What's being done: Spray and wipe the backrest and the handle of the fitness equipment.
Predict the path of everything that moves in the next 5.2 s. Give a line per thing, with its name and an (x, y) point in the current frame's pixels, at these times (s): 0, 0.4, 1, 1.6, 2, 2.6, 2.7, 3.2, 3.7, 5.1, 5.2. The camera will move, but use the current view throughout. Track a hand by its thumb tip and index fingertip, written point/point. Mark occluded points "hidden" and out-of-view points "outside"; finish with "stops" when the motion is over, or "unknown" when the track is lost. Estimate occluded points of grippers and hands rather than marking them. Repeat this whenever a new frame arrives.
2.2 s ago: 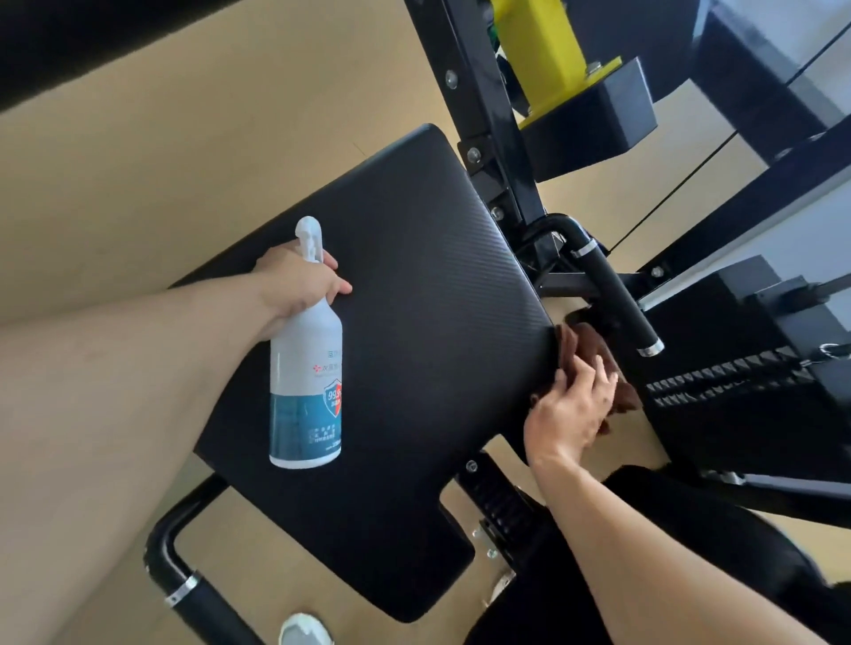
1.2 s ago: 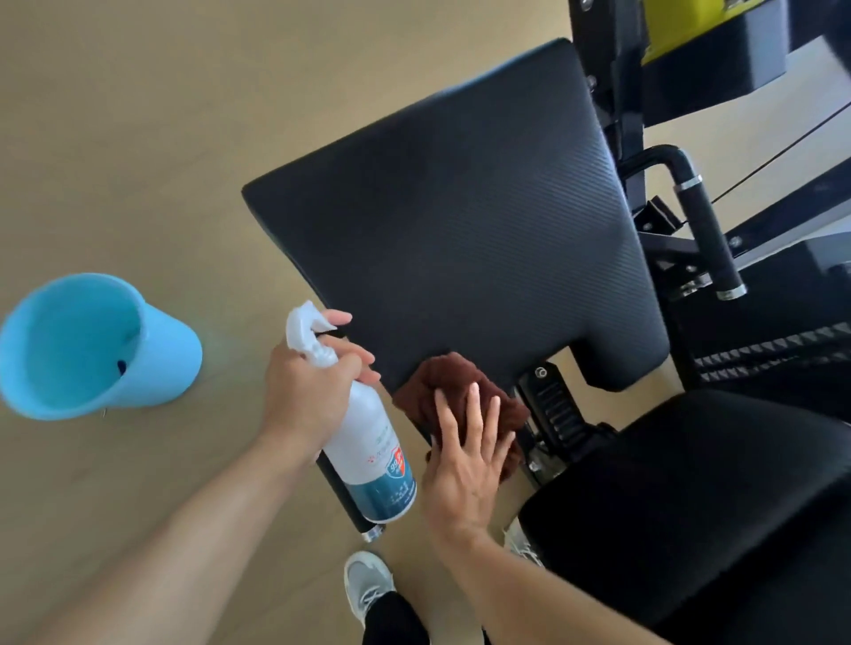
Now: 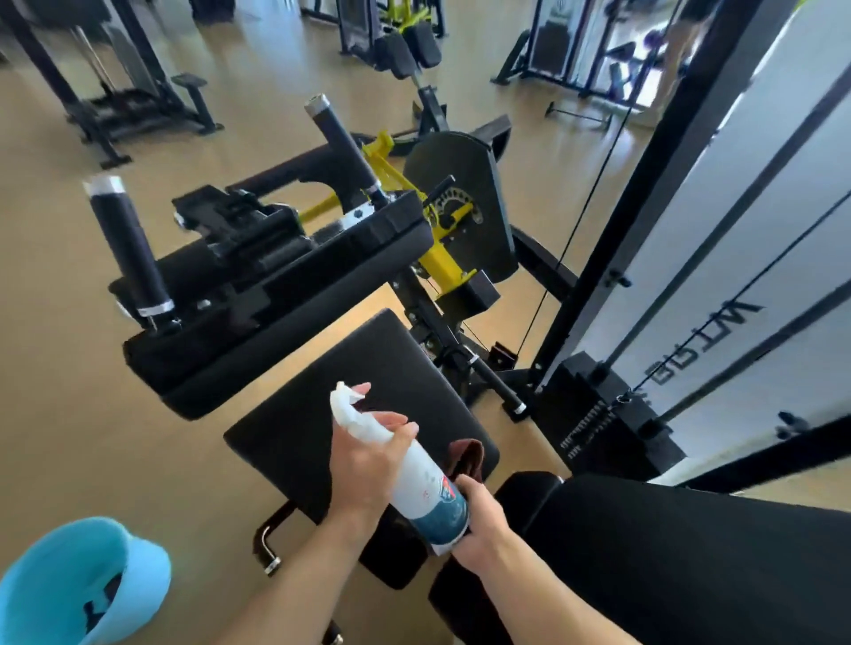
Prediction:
white and teal spray bottle: (418, 485) (459, 487) (462, 441) (463, 442) (428, 497) outside outside outside outside (454, 403) (454, 399)
brown cleaning cloth: (465, 461) (533, 451) (530, 443) (530, 436) (518, 454) (392, 568) (379, 590) (341, 632) (335, 600) (549, 329) (525, 337)
left hand: (415, 426)/(375, 392) (468, 434)/(463, 411) (483, 407)/(483, 395) (487, 407)/(483, 399) (449, 457)/(448, 439) (327, 608)/(312, 590) (327, 632)/(306, 614) outside outside/(294, 627) (451, 364)/(449, 358) (449, 364)/(450, 369)
right hand: (447, 485)/(444, 484) (543, 431)/(547, 430) (530, 431)/(526, 435) (534, 438)/(534, 437) (519, 456)/(517, 453) (391, 576)/(386, 568) (381, 603)/(375, 595) (339, 643)/(344, 623) (338, 579)/(348, 579) (541, 335)/(542, 324) (518, 351)/(515, 337)

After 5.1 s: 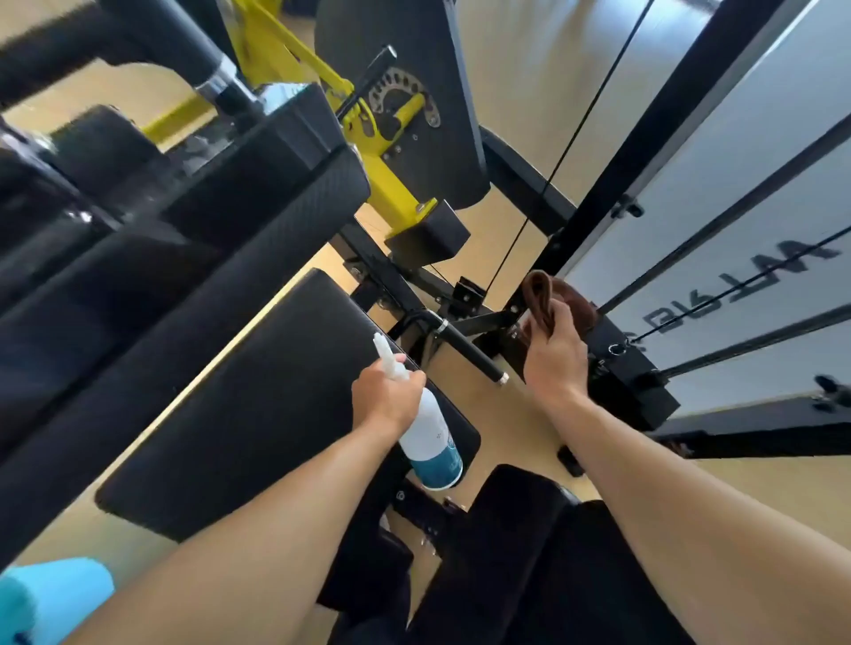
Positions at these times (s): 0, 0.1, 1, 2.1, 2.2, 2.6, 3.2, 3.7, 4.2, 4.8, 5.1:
white and teal spray bottle: (423, 428) (421, 412) (421, 393) (422, 395) (423, 392) (421, 395) (421, 397) (423, 400) (419, 399) (419, 400) (402, 498)
brown cleaning cloth: (549, 309) (510, 312) (441, 342) (465, 354) (441, 330) (479, 367) (471, 362) (482, 371) (447, 338) (532, 440) (490, 503)
left hand: (413, 373)/(409, 358) (409, 364)/(411, 367) (432, 348)/(420, 354) (434, 349)/(421, 357) (434, 346)/(424, 356) (432, 352)/(421, 355) (429, 353)/(422, 357) (428, 352)/(423, 357) (427, 353)/(416, 355) (426, 352)/(424, 355) (407, 452)/(405, 422)
right hand: (538, 320)/(538, 300) (501, 332)/(497, 311) (431, 334)/(440, 326) (454, 354)/(461, 342) (433, 337)/(442, 325) (470, 369)/(475, 357) (463, 364)/(467, 351) (477, 375)/(484, 366) (449, 350)/(453, 337) (542, 443)/(534, 421) (498, 526)/(489, 506)

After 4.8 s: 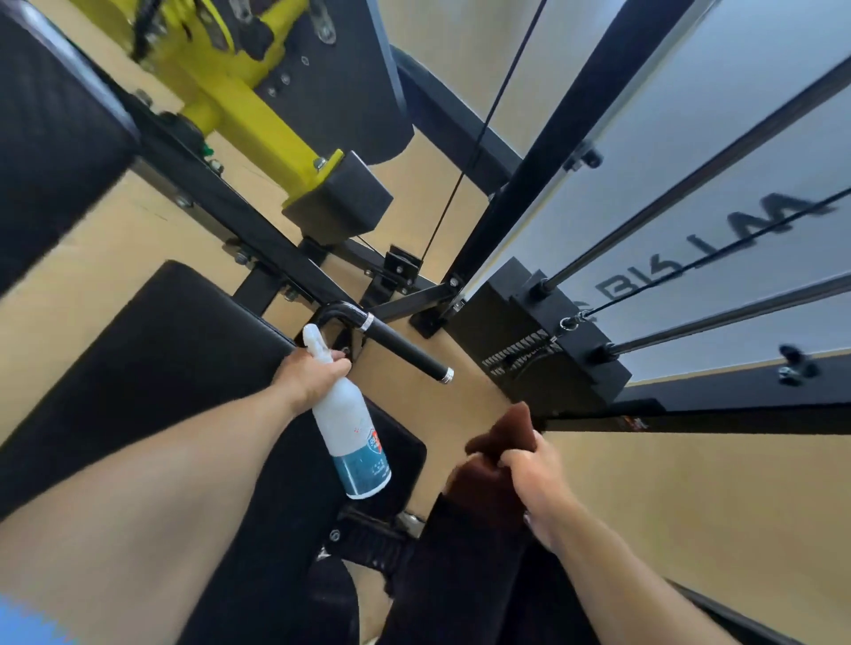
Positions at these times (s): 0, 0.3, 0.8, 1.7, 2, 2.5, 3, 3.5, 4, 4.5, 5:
white and teal spray bottle: (344, 426) (327, 582) outside outside outside outside outside outside outside outside outside
brown cleaning cloth: (493, 465) (447, 573) outside outside outside outside outside outside outside outside hidden
left hand: (347, 362)/(347, 362) (328, 519)/(324, 470) outside outside outside outside outside outside outside outside outside
right hand: (506, 468)/(494, 439) (460, 605)/(446, 577) outside outside outside outside outside outside outside outside unknown

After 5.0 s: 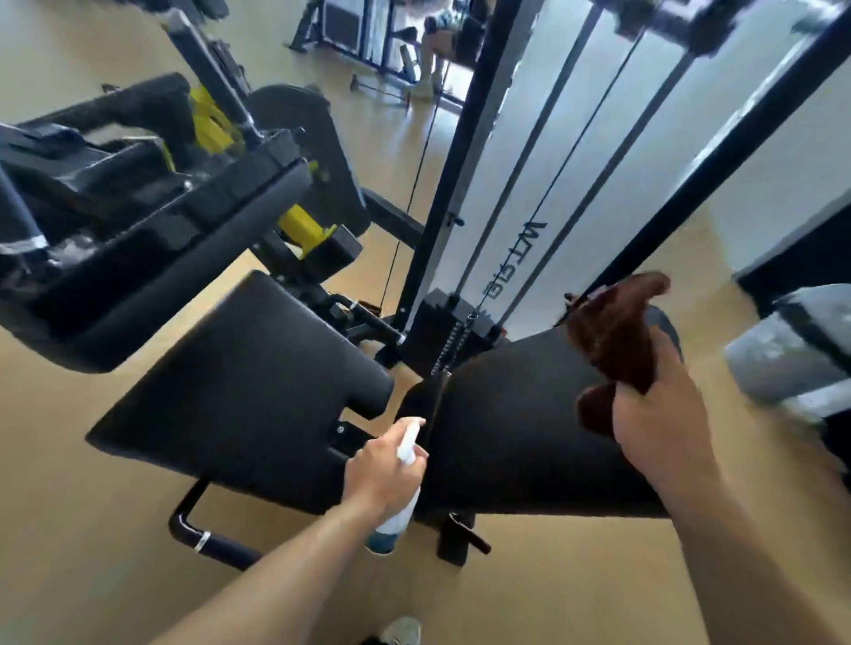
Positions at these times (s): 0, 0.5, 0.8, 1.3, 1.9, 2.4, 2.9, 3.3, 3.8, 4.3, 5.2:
white and teal spray bottle: (396, 509) (493, 488) (476, 488) (419, 546) outside outside (556, 562) (546, 477) (525, 413) (452, 414) (389, 439)
brown cleaning cloth: (616, 339) (648, 336) (643, 331) (637, 328) (584, 409) (614, 426) outside (714, 404) (672, 364) (643, 314) (477, 367)
left hand: (419, 454)/(425, 420) (520, 420)/(519, 418) (531, 441)/(530, 433) (472, 495)/(476, 493) (414, 570)/(411, 569) (461, 572)/(462, 559) (617, 478)/(606, 471) (615, 416)/(602, 406) (580, 362)/(572, 356) (490, 369)/(495, 358) (392, 390)/(387, 379)
right hand: (621, 384)/(617, 324) (610, 376)/(606, 345) (608, 361)/(609, 337) (604, 361)/(606, 348) (533, 452)/(542, 437) (615, 448)/(619, 433) outside (701, 398)/(695, 411) (656, 368)/(695, 362) (608, 307)/(635, 299) (444, 375)/(455, 366)

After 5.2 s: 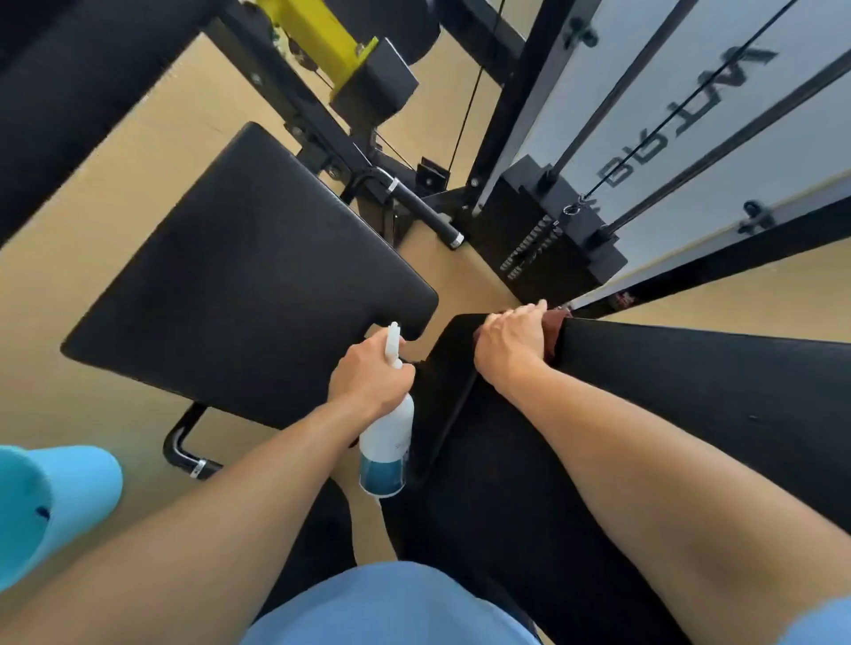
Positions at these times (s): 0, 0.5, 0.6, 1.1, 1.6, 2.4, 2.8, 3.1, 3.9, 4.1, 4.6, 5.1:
white and teal spray bottle: (387, 431) (341, 433) (332, 439) (307, 472) (303, 457) (318, 443) (383, 451) (378, 454) (382, 465) (397, 473) (446, 477) (444, 445)
brown cleaning cloth: (543, 330) (441, 426) (486, 366) (429, 448) (541, 316) (647, 310) (462, 486) (662, 383) (817, 380) (523, 458) outside (752, 331)
left hand: (402, 361)/(400, 339) (367, 362)/(369, 342) (366, 366)/(367, 341) (357, 405)/(363, 379) (348, 393)/(352, 371) (373, 374)/(381, 353) (446, 374)/(460, 353) (456, 391)/(476, 362) (473, 414)/(499, 391) (487, 420)/(508, 400) (542, 425)/(565, 398) (504, 383)/(513, 367)
right hand: (489, 335)/(511, 318) (423, 447)/(432, 412) (457, 387)/(477, 360) (401, 490)/(422, 465) (477, 362)/(507, 326) (575, 350)/(603, 313) (423, 531)/(441, 499) (560, 441)/(613, 422) (704, 427)/(756, 370) (482, 523)/(510, 461) outside (704, 335)/(724, 331)

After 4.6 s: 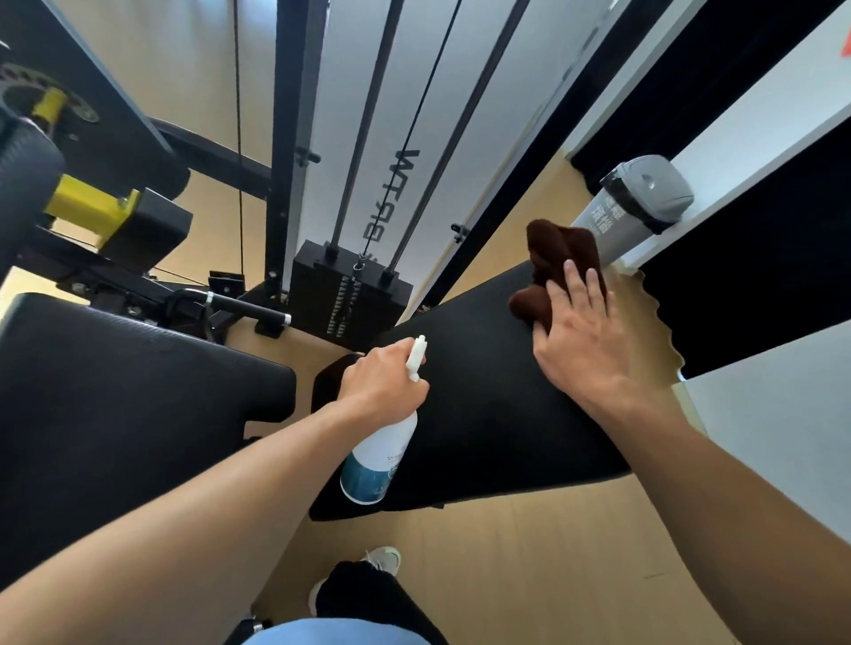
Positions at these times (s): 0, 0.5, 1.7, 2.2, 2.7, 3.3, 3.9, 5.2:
white and teal spray bottle: (382, 443) (368, 442) (292, 461) (272, 503) (368, 618) (456, 583) (486, 552) (457, 530)
brown cleaning cloth: (558, 270) (479, 281) (314, 377) (308, 465) (379, 505) (567, 433) (582, 359) (548, 307)
left hand: (415, 373)/(418, 355) (383, 378)/(382, 366) (292, 418)/(286, 404) (259, 454)/(252, 445) (341, 555)/(327, 536) (479, 503)/(480, 477) (518, 465)/(515, 456) (468, 450)/(464, 428)
right hand: (541, 319)/(554, 278) (462, 292)/(470, 288) (308, 384)/(313, 381) (306, 511)/(300, 501) (390, 552)/(368, 522) (601, 486)/(579, 466) (562, 406)/(573, 354) (514, 299)/(497, 296)

